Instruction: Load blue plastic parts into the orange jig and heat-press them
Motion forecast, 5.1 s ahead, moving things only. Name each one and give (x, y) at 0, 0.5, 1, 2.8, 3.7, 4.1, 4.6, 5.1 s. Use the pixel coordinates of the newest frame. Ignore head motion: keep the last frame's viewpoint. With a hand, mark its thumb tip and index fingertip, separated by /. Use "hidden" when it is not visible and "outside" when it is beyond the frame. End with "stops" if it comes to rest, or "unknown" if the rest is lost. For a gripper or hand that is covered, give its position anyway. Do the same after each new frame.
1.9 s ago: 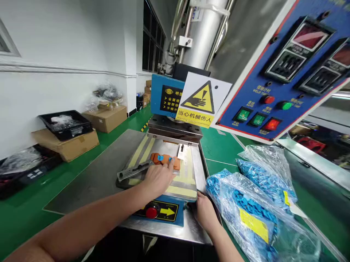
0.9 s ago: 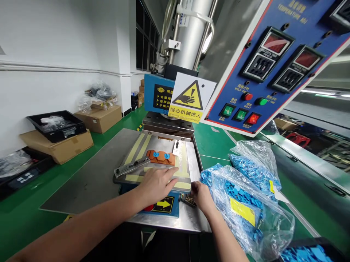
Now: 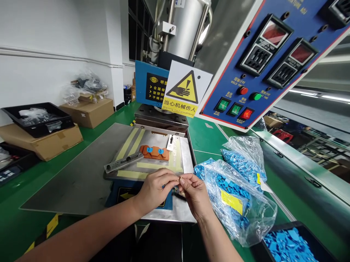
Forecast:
tiny brass insert: (179, 178) (175, 180) (143, 154) hidden hidden hidden hidden hidden
tiny brass insert: (180, 178) (178, 177) (173, 181) (173, 183) (159, 149) stops
left hand: (176, 180)/(180, 182) (173, 181)/(174, 185) (142, 155)/(145, 157) (142, 150)/(148, 152) (144, 153)/(148, 153) stops
right hand: (181, 180)/(180, 178) (180, 179)/(177, 178) (173, 183)/(173, 182) (174, 183)/(172, 186) (161, 149)/(158, 151) (159, 151)/(156, 153) (159, 148)/(158, 151) (161, 148)/(159, 151)

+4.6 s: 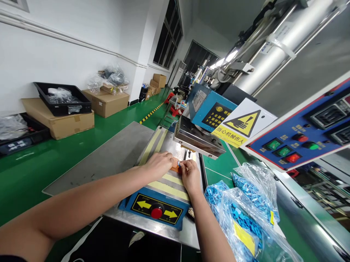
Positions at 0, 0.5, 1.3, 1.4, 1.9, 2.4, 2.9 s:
left hand: (166, 164)/(169, 165) (166, 164)/(169, 165) (166, 164)/(169, 164) (166, 164)/(169, 165) (167, 164)/(169, 164) (168, 163)/(172, 163) (128, 178)/(130, 180)
right hand: (182, 163)/(179, 165) (183, 163)/(180, 165) (183, 163)/(180, 165) (183, 163)/(180, 164) (183, 166)/(179, 164) (203, 178)/(199, 174) (197, 208)/(193, 200)

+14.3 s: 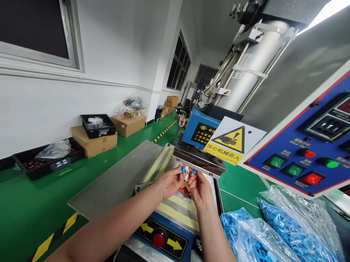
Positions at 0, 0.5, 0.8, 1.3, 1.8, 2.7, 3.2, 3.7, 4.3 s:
small blue plastic part: (183, 170) (191, 186) (197, 200) (209, 227) hidden hidden hidden hidden hidden
small blue plastic part: (194, 171) (194, 172) (190, 175) (224, 248) hidden hidden hidden hidden hidden
right hand: (194, 169)/(197, 169) (194, 170)/(195, 171) (192, 171)/(190, 172) (231, 246)/(222, 238) unknown

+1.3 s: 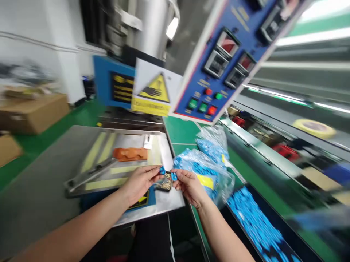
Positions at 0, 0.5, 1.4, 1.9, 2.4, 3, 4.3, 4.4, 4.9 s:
small blue plastic part: hidden hidden hidden hidden hidden hidden (161, 182) (161, 181) (152, 160)
left hand: (162, 170)/(164, 168) (263, 236)/(269, 240) (204, 255)/(213, 259) (166, 255)/(174, 256) (167, 259)/(174, 261) (167, 223)/(172, 219) (128, 150)/(130, 149) stops
right hand: (176, 172)/(171, 171) (289, 256)/(284, 252) (216, 186)/(209, 185) (197, 171)/(196, 171) (202, 173)/(201, 171) (198, 178)/(196, 181) (163, 186)/(162, 181) (163, 185)/(162, 180) (151, 163)/(152, 162)

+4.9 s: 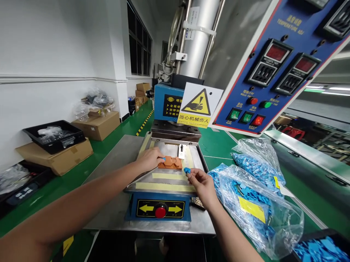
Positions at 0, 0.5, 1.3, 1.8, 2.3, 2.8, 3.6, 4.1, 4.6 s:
small blue plastic part: (187, 171) (174, 158) stops
left hand: (163, 159)/(165, 158) (163, 159)/(165, 157) (163, 160)/(165, 157) (165, 162)/(167, 155) (150, 170)/(156, 163) (166, 221)/(175, 217) (185, 228)/(194, 226) (198, 205)/(203, 202) (209, 198)/(215, 193)
right hand: (187, 173)/(187, 173) (175, 159)/(173, 158) (175, 158)/(171, 159) (176, 155)/(175, 153) (205, 194)/(200, 197) (196, 197)/(193, 194) (201, 192)/(196, 193) (202, 188)/(201, 191) (210, 196)/(206, 197)

